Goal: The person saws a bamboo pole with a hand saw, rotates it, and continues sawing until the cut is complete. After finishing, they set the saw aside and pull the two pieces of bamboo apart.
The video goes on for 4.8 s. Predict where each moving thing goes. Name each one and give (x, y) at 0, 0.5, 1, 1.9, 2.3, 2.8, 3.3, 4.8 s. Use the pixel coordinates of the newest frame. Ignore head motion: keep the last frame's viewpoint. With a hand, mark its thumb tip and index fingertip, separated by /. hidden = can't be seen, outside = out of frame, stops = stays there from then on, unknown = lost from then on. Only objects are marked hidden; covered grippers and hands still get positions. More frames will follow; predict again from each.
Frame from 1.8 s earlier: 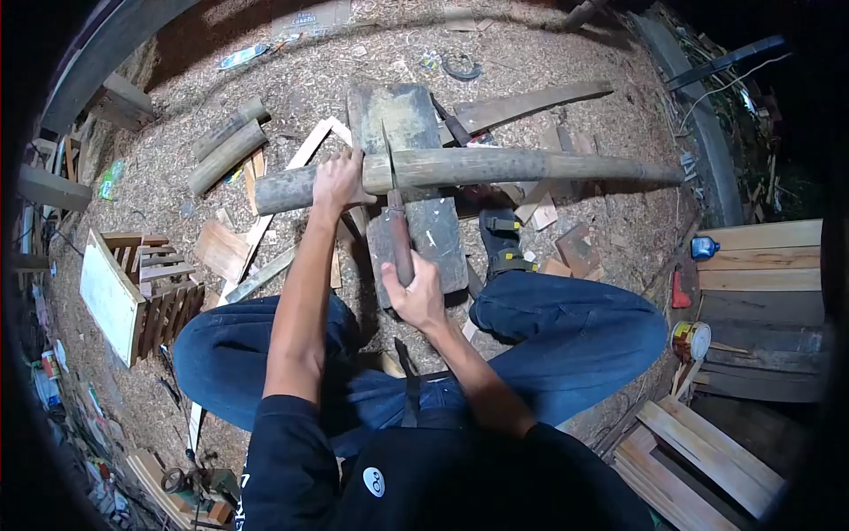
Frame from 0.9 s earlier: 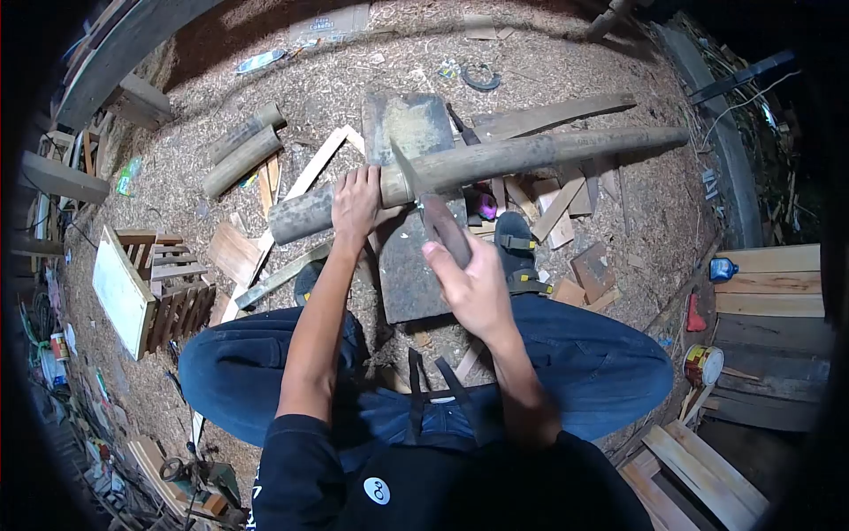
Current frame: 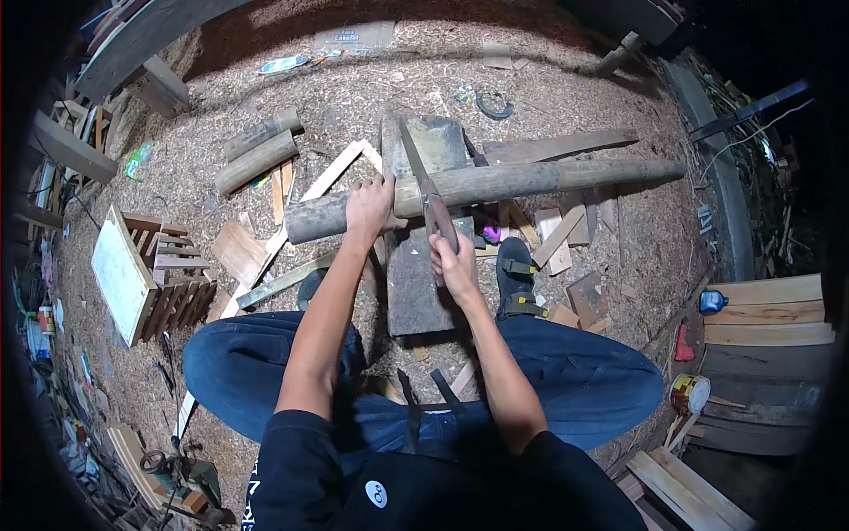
hand saw with wooden handle: (427, 187) (427, 186) (429, 199) (430, 202) (436, 194) (440, 177) (435, 189) (470, 232)
long bamboo pole: (491, 182) (491, 181) (489, 179) (482, 188) (512, 196) (500, 185) (495, 186) (500, 196)
left hand: (400, 224)/(387, 181) (398, 221)/(390, 183) (406, 212)/(392, 171) (408, 222)/(390, 178) (403, 225)/(394, 192) (415, 219)/(391, 177) (414, 220)/(392, 178) (421, 230)/(401, 181)
right hand: (432, 233)/(432, 246) (430, 225)/(434, 248) (422, 249)/(428, 265) (435, 233)/(440, 251) (454, 163)/(461, 190) (447, 239)/(447, 247) (447, 238)/(445, 247) (477, 266)/(476, 281)

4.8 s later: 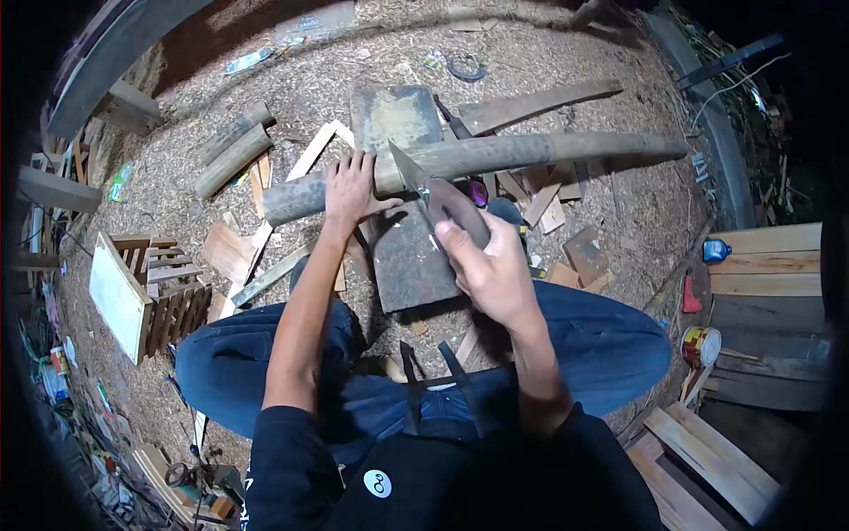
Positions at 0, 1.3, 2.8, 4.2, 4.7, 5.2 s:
hand saw with wooden handle: (431, 192) (432, 204) (413, 158) (424, 205) (411, 191) (422, 197)
left hand: (398, 201)/(370, 154) (391, 181)/(364, 139) (386, 189)/(368, 143) (386, 190)/(370, 153) (382, 178)/(367, 140) (386, 169)/(367, 133)
right hand: (441, 228)/(446, 244) (455, 252)/(453, 268) (422, 194)/(417, 206) (429, 264)/(420, 274) (401, 246)/(404, 265) (417, 255)/(418, 265)

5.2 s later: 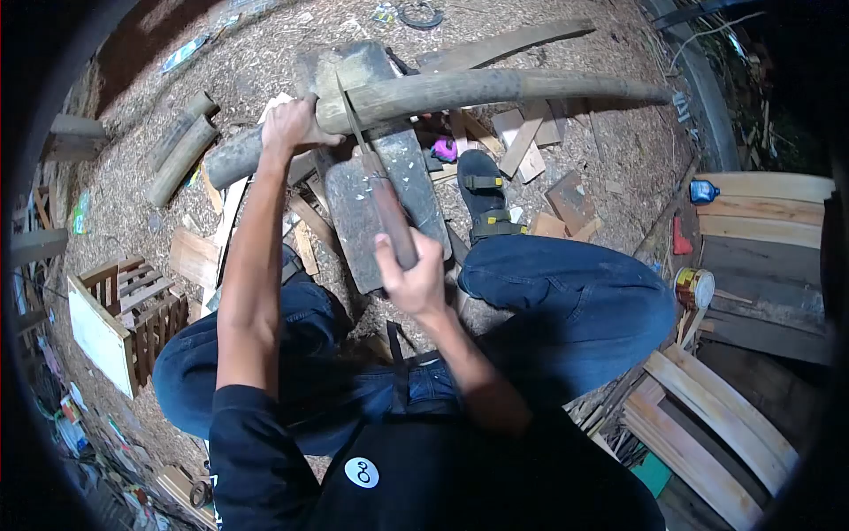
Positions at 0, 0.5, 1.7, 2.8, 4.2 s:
hand saw with wooden handle: (374, 170) (377, 164) (339, 101) (345, 116) (377, 168)
long bamboo pole: (431, 90) (428, 91) (421, 94) (426, 100) (439, 111)
left hand: (336, 139)/(310, 102) (339, 140)/(308, 104) (328, 147)/(312, 108) (337, 158)/(310, 122) (347, 165)/(319, 121)
right hand: (377, 240)/(381, 251) (390, 233)/(387, 244) (338, 147)/(346, 166) (354, 168)/(356, 179) (405, 256)/(410, 264)

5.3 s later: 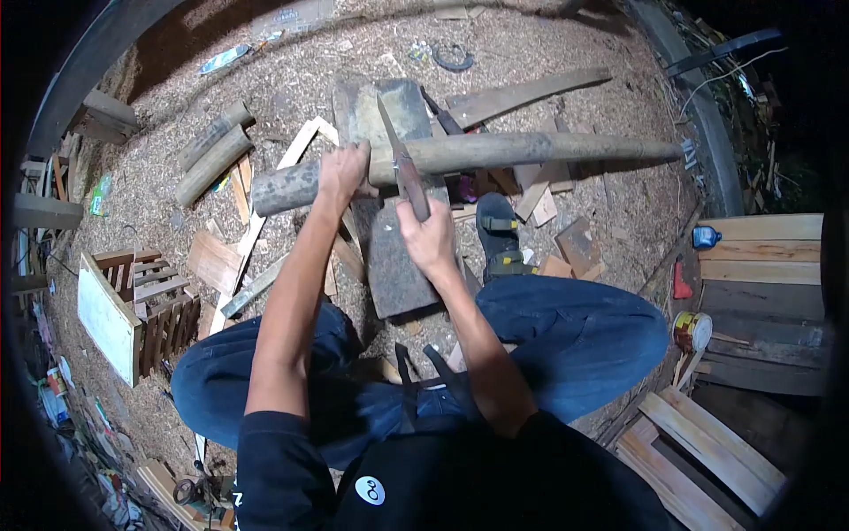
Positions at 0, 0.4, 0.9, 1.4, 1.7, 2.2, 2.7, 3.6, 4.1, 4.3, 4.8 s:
hand saw with wooden handle: (401, 155) (436, 259) (450, 267) (451, 261) (460, 258) (461, 194) (419, 180) (431, 229) (419, 212) (411, 201) (415, 194)
long bamboo pole: (467, 151) (480, 159) (478, 166) (481, 169) (479, 165) (492, 167) (489, 167) (481, 161) (475, 157) stops
left hand: (371, 193)/(359, 152) (375, 193)/(360, 149) (378, 201)/(371, 160) (386, 208)/(374, 157) (386, 209)/(373, 160) (386, 208)/(369, 156) (384, 207)/(372, 161) (383, 198)/(370, 151) (378, 193)/(367, 151) stops
right hand: (397, 203)/(404, 223) (442, 327)/(444, 334) (457, 337)/(457, 343) (464, 333)/(464, 337) (501, 313)/(486, 336) (469, 270)/(467, 280) (426, 230)/(423, 241) (430, 306)/(432, 300) (412, 274)/(413, 281) (404, 263)/(406, 269) (416, 254)/(414, 263)

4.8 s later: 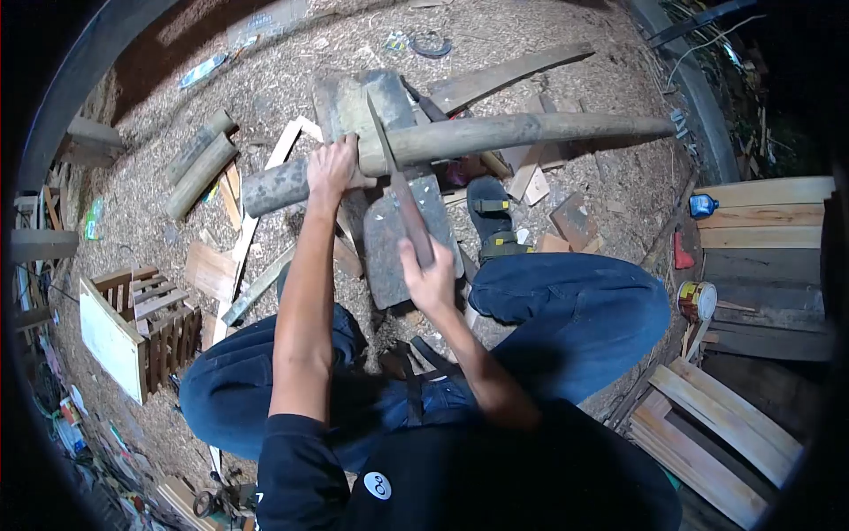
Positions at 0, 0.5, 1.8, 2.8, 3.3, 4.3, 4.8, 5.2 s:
hand saw with wooden handle: (398, 181) (395, 164) (401, 132) (402, 143) (391, 138) (432, 208) (438, 211) (473, 152)
long bamboo pole: (455, 137) (450, 133) (462, 143) (464, 125) (455, 126) (461, 128) (462, 131) (473, 123)
left hand: (368, 181)/(347, 141) (372, 178)/(347, 143) (381, 192)/(358, 162) (372, 175)/(355, 131) (364, 177)/(350, 130) (367, 176)/(350, 134) (369, 182)/(357, 134) (369, 171)/(342, 128)
right hand: (404, 241)/(404, 250) (395, 222)/(398, 229) (410, 186)/(409, 198) (406, 195)/(403, 206) (393, 188)/(394, 203) (458, 277)/(448, 281) (473, 282)/(466, 305) (499, 238)/(482, 248)

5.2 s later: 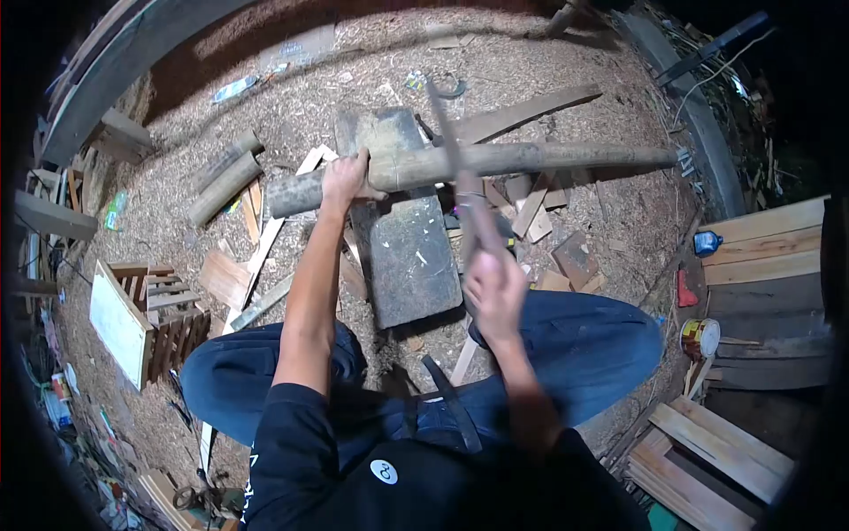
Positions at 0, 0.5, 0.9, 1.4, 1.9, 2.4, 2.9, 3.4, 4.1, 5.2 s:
hand saw with wooden handle: (466, 183) (405, 176) (401, 177) (402, 176) (402, 176) (420, 223) (448, 201) (439, 221) (437, 180) (427, 214)
left hand: (381, 200)/(359, 158) (384, 203)/(359, 167) (386, 204)/(360, 169) (385, 205)/(362, 168) (381, 203)/(365, 163) (381, 198)/(364, 162) (393, 205)/(379, 172) (397, 204)/(372, 171) (384, 206)/(365, 158) (376, 191)/(359, 155)
right hand: (485, 257)/(471, 267) (420, 210)/(418, 234) (411, 218)/(411, 239) (411, 217)/(408, 237) (407, 214)/(410, 242) (428, 275)/(427, 296) (479, 203)/(452, 230) (461, 274)/(450, 289) (444, 230)/(438, 237) (438, 268)/(442, 279)

